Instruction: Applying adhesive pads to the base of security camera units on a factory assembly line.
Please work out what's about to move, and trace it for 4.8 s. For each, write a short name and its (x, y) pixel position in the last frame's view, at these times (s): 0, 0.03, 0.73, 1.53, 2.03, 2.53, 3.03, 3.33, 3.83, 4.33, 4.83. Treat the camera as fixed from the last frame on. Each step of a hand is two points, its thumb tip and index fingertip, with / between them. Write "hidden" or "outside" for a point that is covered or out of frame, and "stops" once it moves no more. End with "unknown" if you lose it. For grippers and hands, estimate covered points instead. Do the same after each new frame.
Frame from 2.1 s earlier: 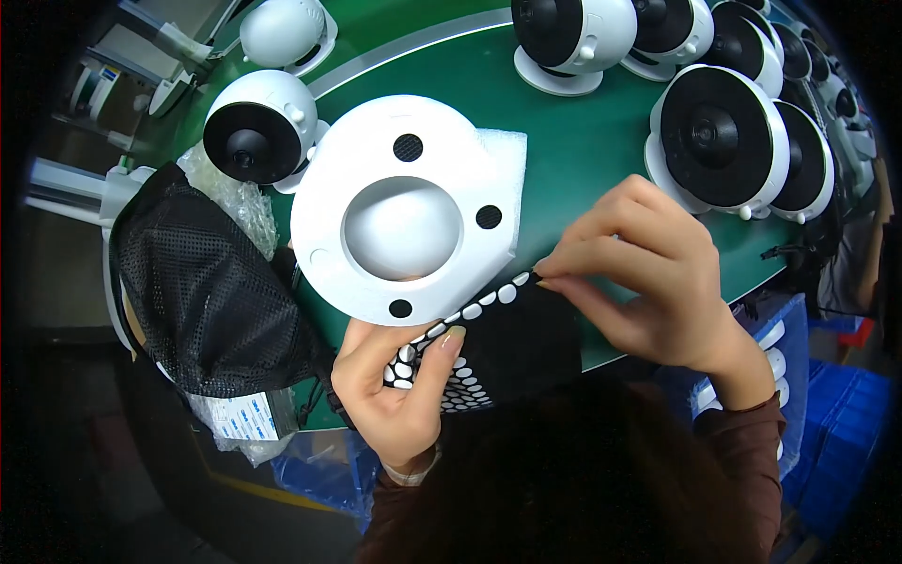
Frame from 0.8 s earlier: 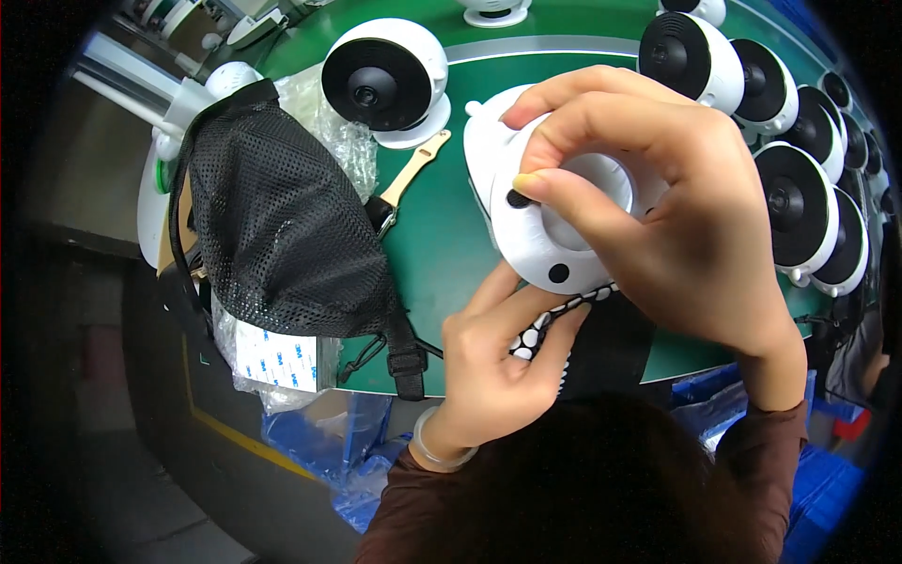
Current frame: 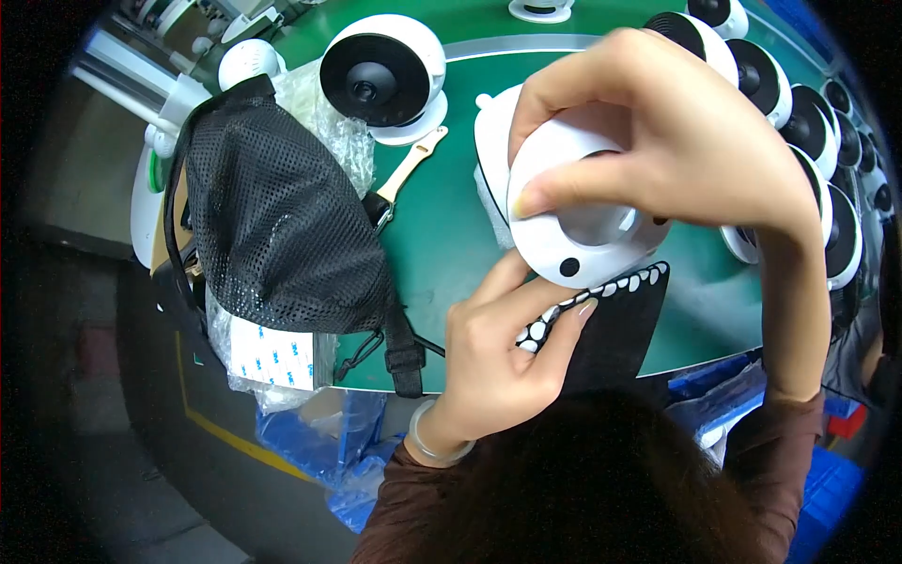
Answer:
white spherical security camera: (564, 183) (565, 180) outside outside outside stops
black adhesive pad sheet: (603, 331) (601, 331) (568, 364) (558, 339) (577, 352) (634, 371) (630, 367) (614, 358) (585, 364) (534, 356) (522, 351)
left hand: (575, 307)/(582, 280) (568, 309)/(572, 284) (533, 354)/(530, 343) (506, 336)/(501, 318) (511, 329)/(505, 304) (581, 344)/(581, 333) (584, 337)/(587, 318) (565, 336)/(571, 317) (536, 339)/(539, 318) (483, 330)/(488, 304) (468, 335)/(462, 315)
right hand: (565, 167)/(592, 175) (552, 154)/(575, 151) outside/(454, 1) (424, 16)/(435, 14) (646, 338)/(664, 276) (689, 335)/(703, 291) (669, 338)/(687, 311) (663, 341)/(671, 302) (640, 325)/(650, 300) (585, 302)/(575, 283) (521, 109)/outside

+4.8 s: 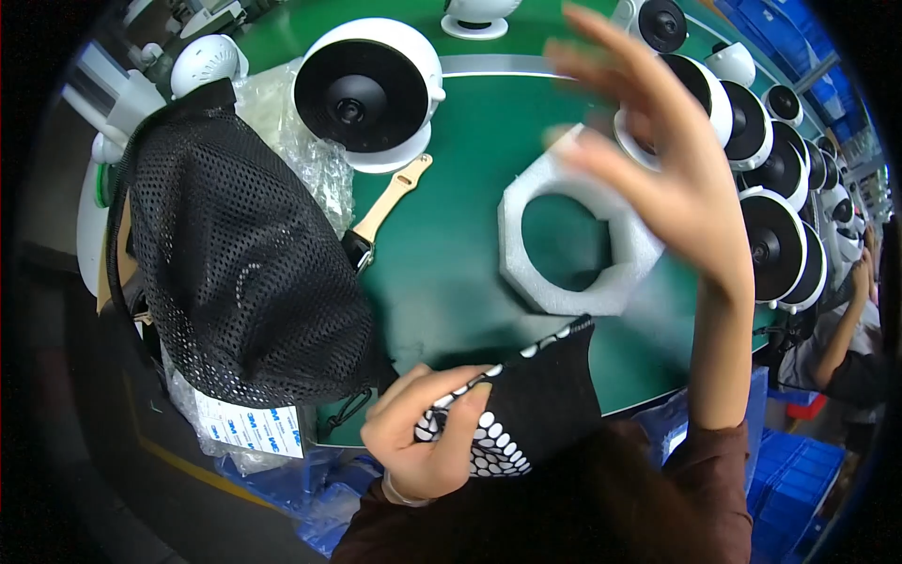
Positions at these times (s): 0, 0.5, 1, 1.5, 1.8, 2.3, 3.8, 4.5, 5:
white spherical security camera: (479, 13) outside (589, 163) (614, 257) stops
black adhesive pad sheet: (528, 402) (529, 406) (549, 392) (575, 416) (603, 434) (621, 403) (609, 427) (613, 394) (623, 385)
round black adhesive pad: hidden hidden hidden hidden hidden (657, 376) (572, 325) stops
round black adhesive pad: hidden hidden hidden hidden hidden hidden hidden (717, 327) (680, 305)
left hand: (472, 390)/(462, 369) (488, 390)/(483, 372) (504, 363)/(502, 341) (535, 394)/(551, 379) (573, 409)/(595, 395) (581, 367)/(586, 349) (571, 414)/(590, 397) (567, 387)/(584, 370) (584, 372)/(600, 354)
right hand: (551, 163)/(568, 34) (499, 24)/outside (632, 119)/(599, 99) (715, 248)/(709, 219) (643, 403)/(662, 396) (689, 387)/(702, 386) (648, 402)/(661, 392) (723, 325)/(725, 316) (689, 302)/(690, 292)

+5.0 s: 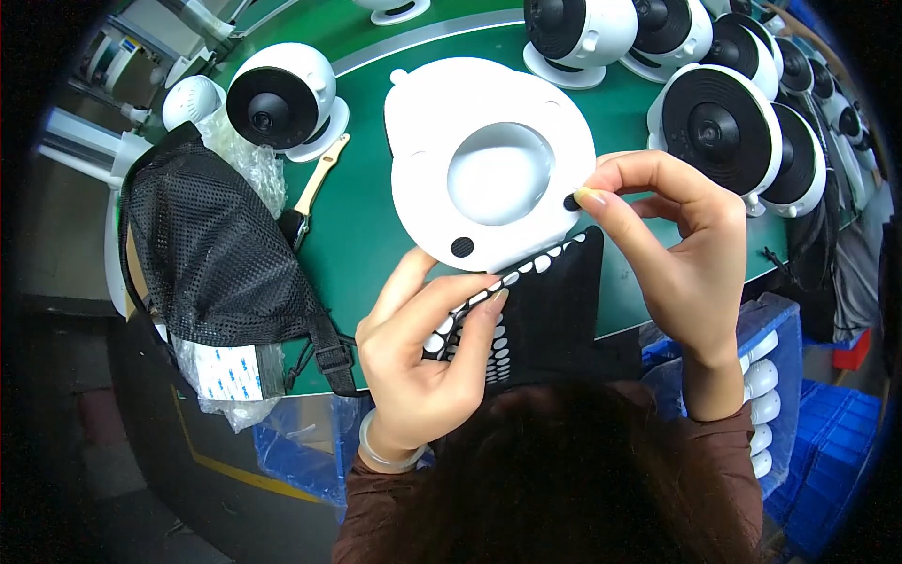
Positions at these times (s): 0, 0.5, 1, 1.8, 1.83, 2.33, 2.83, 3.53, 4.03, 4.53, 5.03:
black adhesive pad sheet: (533, 313) (526, 319) (506, 342) (534, 317) (536, 316) (538, 310) (540, 314) (515, 367) (524, 331) (536, 340) (521, 349)
round black adhesive pad: hidden hidden hidden (547, 132) (541, 135) (556, 131) (564, 142) (563, 132) stops
left hand: (483, 300)/(486, 275) (477, 301)/(481, 281) (447, 353)/(448, 328) (485, 305)/(486, 286) (485, 304)/(487, 284) (487, 304)/(488, 279) (495, 299)/(496, 278) (482, 387)/(466, 313) (455, 331)/(444, 309) (470, 358)/(505, 291) (478, 337)/(478, 322)
right hand: (590, 197)/(592, 187) (576, 197)/(583, 190) (608, 288)/(599, 242) (573, 118)/(569, 114) (566, 119)/(565, 113) (570, 119)/(575, 117) (579, 130)/(595, 129) (592, 323)/(598, 295) (625, 298)/(620, 254) (634, 302)/(633, 277) (612, 316)/(613, 302)

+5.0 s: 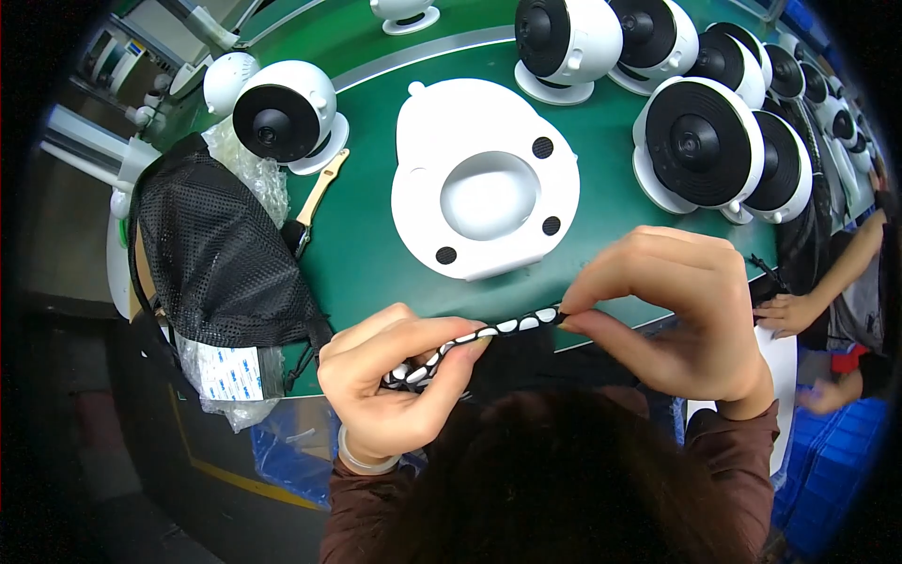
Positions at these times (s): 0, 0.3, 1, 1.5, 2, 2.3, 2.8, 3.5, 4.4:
white spherical security camera: (483, 178) (483, 178) (476, 171) (485, 165) (486, 163) (524, 117) outside (313, 27) (313, 27)
white spherical security camera: (230, 83) (230, 83) (230, 83) (230, 83) (230, 83) (230, 83) (230, 83) (230, 83) outside
black adhesive pad sheet: (505, 350) (497, 342) (493, 323) (507, 316) (511, 311) (472, 315) (483, 365) (478, 360) (502, 358)
round black adhesive pad: (445, 255) (445, 255) (464, 259) (488, 252) (484, 250) (455, 84) hidden hidden hidden
round black adhesive pad: (551, 226) (551, 226) (559, 225) (569, 224) (579, 223) (487, 31) hidden hidden hidden
round black adhesive pad: (543, 147) (543, 147) (557, 147) (584, 147) (601, 89) (607, 63) hidden hidden hidden
round black adhesive pad: hidden (553, 295) (454, 175) (462, 177) (464, 171) (574, 120) hidden hidden hidden
left hand: (466, 339)/(465, 324) (460, 334)/(458, 319) (464, 298)/(453, 279) (485, 286)/(473, 265) (485, 285)/(473, 264) (430, 300)/(417, 287) (456, 354)/(451, 343) (461, 354)/(456, 341) (466, 349)/(461, 334)
right hand: (591, 319)/(590, 305) (587, 305)/(590, 293) (494, 166)/(501, 149) (490, 163)/(485, 147) (458, 153)/(462, 130) (470, 14)/(477, 31) (277, 20)/(275, 15) (343, 58)/(333, 52) outside

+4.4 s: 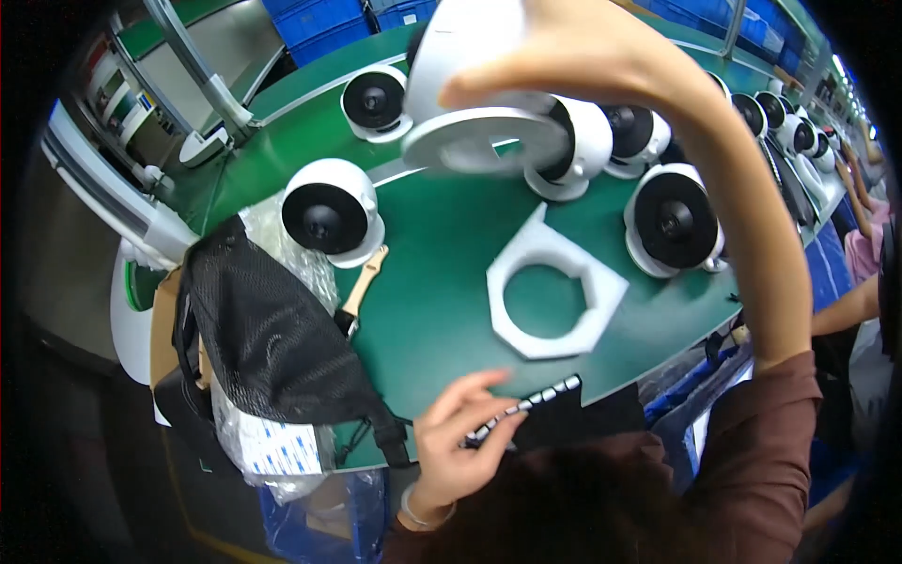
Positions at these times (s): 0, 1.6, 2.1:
white spherical security camera: (476, 78) (523, 270) (523, 270)
black adhesive pad sheet: (543, 416) (559, 406) (557, 405)
left hand: (511, 413)/(507, 401) (542, 397)/(542, 381) (541, 390)/(543, 378)
right hand: (469, 84)/(469, 19) (595, 385)/(595, 366) (588, 372)/(588, 357)

